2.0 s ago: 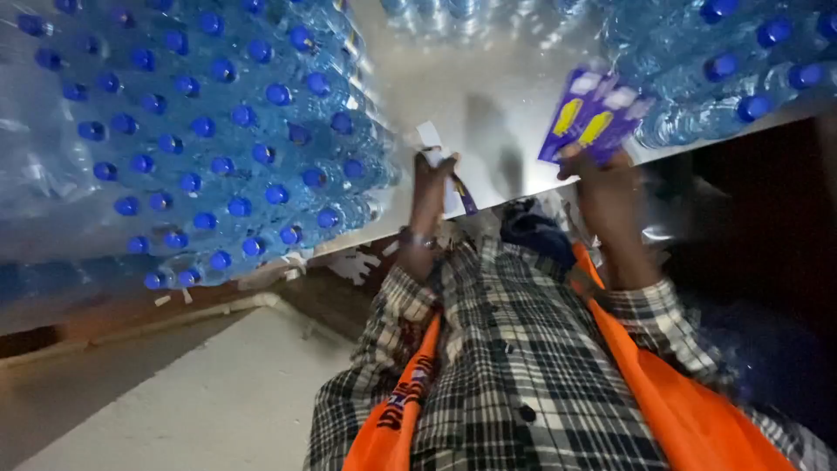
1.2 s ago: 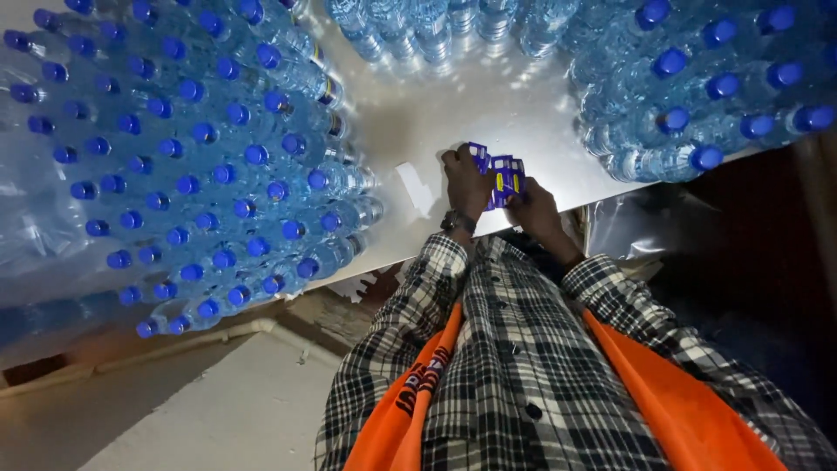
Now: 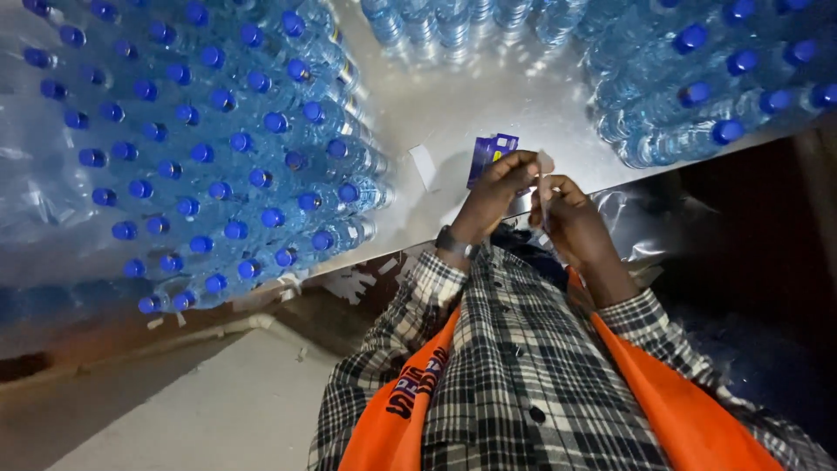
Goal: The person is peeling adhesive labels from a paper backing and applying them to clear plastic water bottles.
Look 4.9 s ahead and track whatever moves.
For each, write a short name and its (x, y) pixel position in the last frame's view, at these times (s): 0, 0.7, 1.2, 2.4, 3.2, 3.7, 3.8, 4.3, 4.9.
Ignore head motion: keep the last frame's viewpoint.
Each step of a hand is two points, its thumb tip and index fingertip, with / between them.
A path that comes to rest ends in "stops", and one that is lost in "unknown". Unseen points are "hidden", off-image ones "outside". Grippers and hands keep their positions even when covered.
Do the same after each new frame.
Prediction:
purple and yellow adhesive label: (544, 186) (530, 244) (517, 241) (560, 216) (517, 234) (545, 207) (553, 203) (533, 160) (596, 196)
left hand: (533, 168)/(540, 160) (520, 230)/(528, 230) (492, 214)/(505, 218) (509, 233)/(500, 215) (501, 204)/(513, 194) (529, 200)/(543, 191) (540, 199)/(555, 192) (518, 165)/(523, 154) (605, 143)/(579, 105)
right hand: (542, 192)/(538, 183) (557, 218)/(557, 216) (551, 234)/(544, 230) (591, 212)/(594, 223) (556, 211)/(562, 196) (551, 214)/(568, 195) (565, 207)/(575, 193) (578, 232)/(590, 225) (618, 207)/(626, 205)

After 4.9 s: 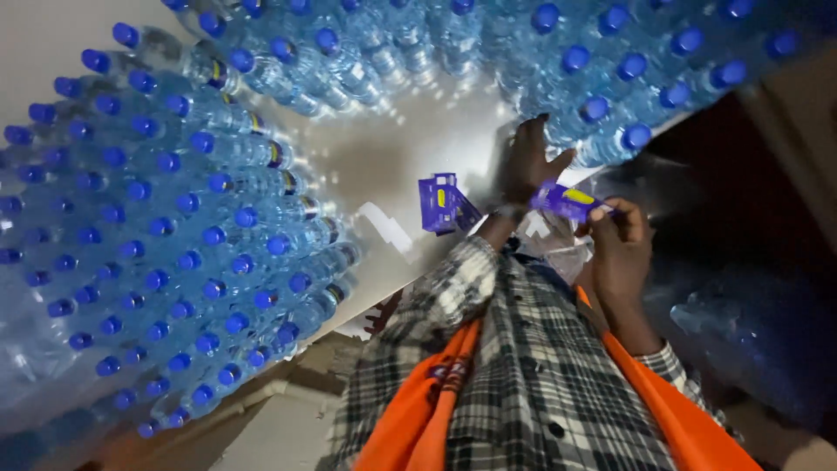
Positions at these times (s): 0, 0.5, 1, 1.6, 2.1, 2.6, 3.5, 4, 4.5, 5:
purple and yellow adhesive label: (570, 201) (468, 194) (493, 191) (496, 191) (497, 190) (498, 184) (458, 234) hidden hidden hidden
clear water bottle with blue cap: (536, 105) (409, 142) (486, 140) (502, 145) (503, 144) (499, 146) (413, 203) (369, 269) (353, 308) (353, 308)
left hand: (576, 147)/(547, 112) (446, 141)/(424, 147) (481, 186)/(471, 178) (479, 181)/(471, 179) (485, 173)/(479, 176) (480, 174)/(471, 170) (458, 196)/(429, 170) (402, 253)/(361, 238) (386, 290)/(353, 290) (428, 287)/(411, 272)
right hand: (592, 211)/(600, 207) (490, 197)/(498, 181) (518, 179)/(524, 194) (515, 180)/(516, 191) (510, 180)/(517, 187) (523, 162)/(517, 165) (447, 259)/(460, 205) (466, 252)/(477, 210) (490, 216)/(498, 200) (500, 214)/(505, 199)

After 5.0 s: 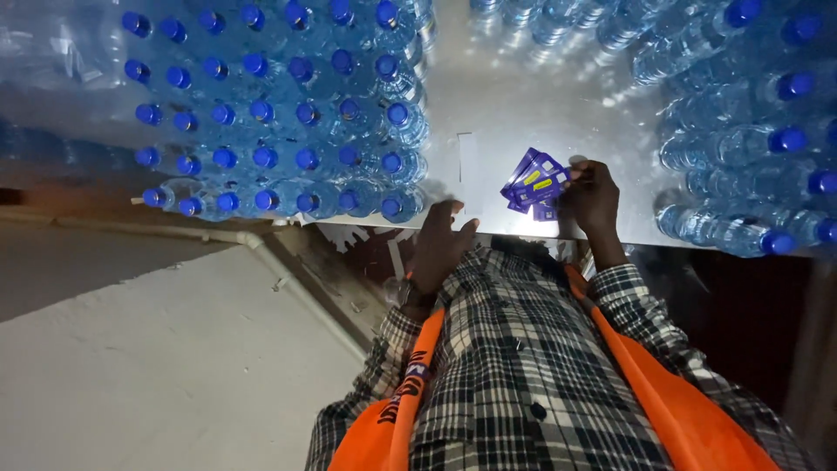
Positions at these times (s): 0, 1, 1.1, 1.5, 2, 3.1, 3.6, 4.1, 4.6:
purple and yellow adhesive label: (547, 182) (577, 193) (576, 193) (566, 193) (570, 207) (599, 205) (610, 219) (589, 193) (646, 167)
left hand: (478, 221)/(461, 206) (582, 181)/(590, 181) (578, 177)/(586, 178) (571, 166)/(577, 171) (578, 171)/(582, 176) (591, 177)/(597, 184) (611, 200)/(616, 208) (569, 155)/(578, 159) (582, 203)/(594, 202)
right hand: (568, 182)/(577, 169) (599, 176)/(591, 173) (602, 178)/(593, 175) (603, 180)/(594, 182) (601, 202)/(593, 200) (631, 190)/(626, 199) (631, 202)/(631, 196) (596, 213)/(603, 212) (640, 210)/(626, 208)

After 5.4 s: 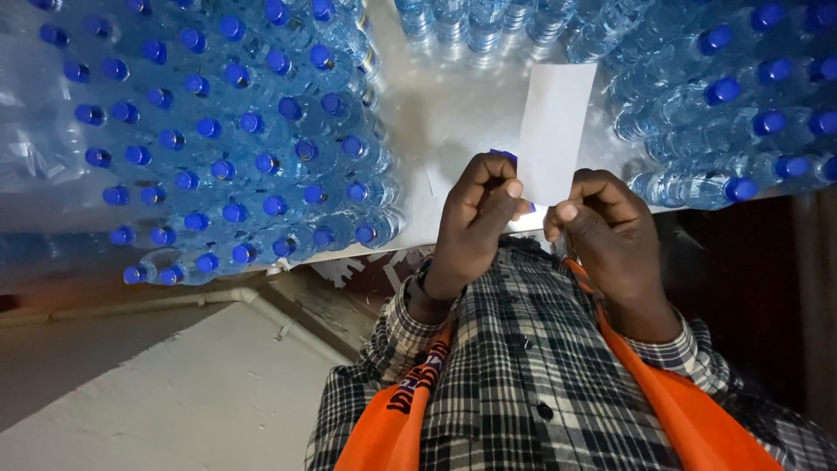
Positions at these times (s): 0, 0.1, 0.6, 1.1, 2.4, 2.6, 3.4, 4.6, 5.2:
purple and yellow adhesive label: (555, 133) (553, 133) (589, 161) (621, 158) (567, 198) (557, 199) (644, 181) (609, 148) (529, 157)
clear water bottle with blue cap: hidden hidden hidden hidden hidden hidden hidden (480, 8) (482, 97)
left hand: (513, 182)/(516, 184) (518, 185)/(520, 188) (532, 194)/(537, 198) (554, 208)/(559, 191) (572, 216)/(564, 188) (554, 198)/(554, 189) (506, 233)/(500, 206) (500, 45)/(478, 30) (491, 93)/(469, 94)
right hand: (565, 205)/(561, 203) (565, 207)/(561, 203) (556, 215)/(555, 207) (573, 207)/(582, 215) (568, 206)/(568, 197) (554, 207)/(556, 201) (648, 192)/(651, 184) (614, 150)/(641, 140) (543, 152)/(551, 154)

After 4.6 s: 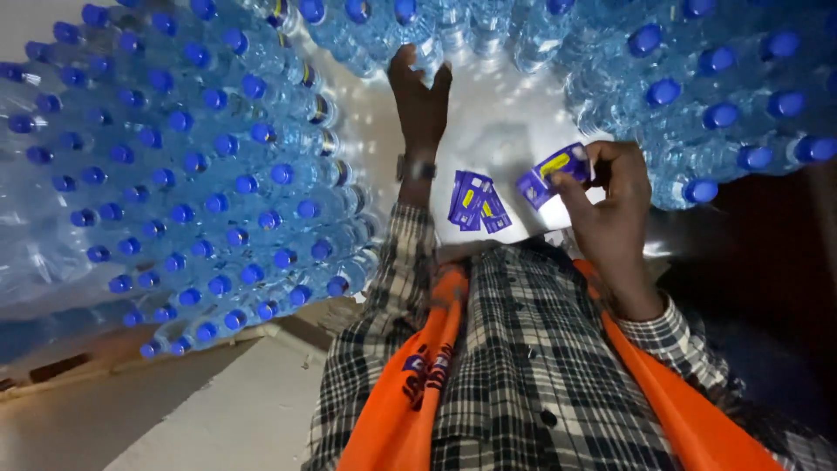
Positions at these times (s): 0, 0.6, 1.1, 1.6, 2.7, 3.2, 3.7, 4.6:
purple and yellow adhesive label: (555, 174) (497, 172) (460, 160) (461, 131) (461, 146) (459, 171) (428, 177) hidden
clear water bottle with blue cap: (418, 37) (442, 118) (432, 113) (444, 79) (445, 105) (440, 141) (388, 145) (376, 263)
left hand: (446, 68)/(422, 58) (451, 113)/(432, 115) (455, 160)/(438, 159) (439, 121)/(442, 128) (439, 145)/(435, 146) (435, 138)/(449, 136) (359, 150)/(386, 125) (422, 183)/(436, 192)
right hand: (560, 176)/(585, 161) (510, 166)/(520, 166) (472, 148)/(485, 153) (480, 112)/(489, 124) (475, 123)/(477, 127) (463, 144)/(452, 145) (437, 156)/(428, 143) outside

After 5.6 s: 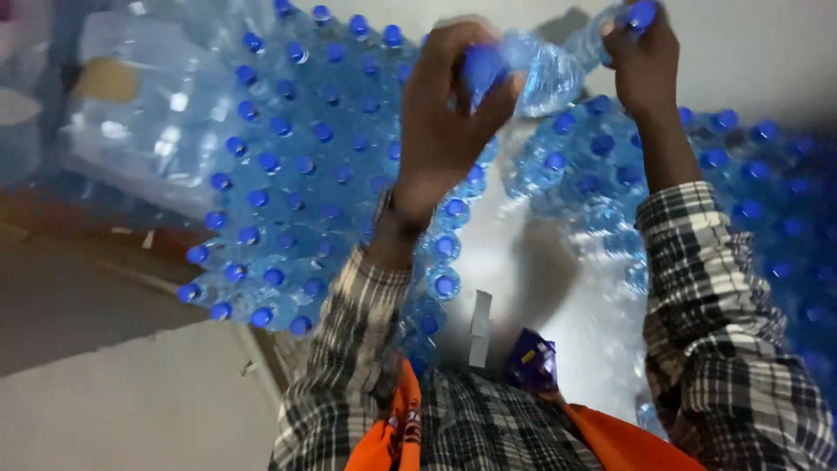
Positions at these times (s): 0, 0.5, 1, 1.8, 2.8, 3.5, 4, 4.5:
purple and yellow adhesive label: hidden hidden hidden (497, 250) (547, 246) (567, 276) (561, 265) (552, 279)
clear water bottle with blue cap: (526, 73) (498, 355) (520, 271) (486, 170) stops
clear water bottle with blue cap: (604, 37) (558, 80) (528, 78) hidden hidden hidden hidden hidden
left hand: (520, 77)/(494, 51) (532, 359)/(517, 355) (535, 269)/(532, 254) (486, 194)/(460, 163) (546, 233)/(548, 214) (560, 277)/(565, 280) (539, 247)/(546, 251) (551, 254)/(558, 260)
right hand: (611, 24)/(621, 9) (558, 60)/(570, 48) (535, 54)/(547, 24) (514, 239)/(520, 233) (579, 251)/(578, 236) (582, 263)/(580, 262) (604, 266)/(601, 253) (568, 276)/(561, 277)

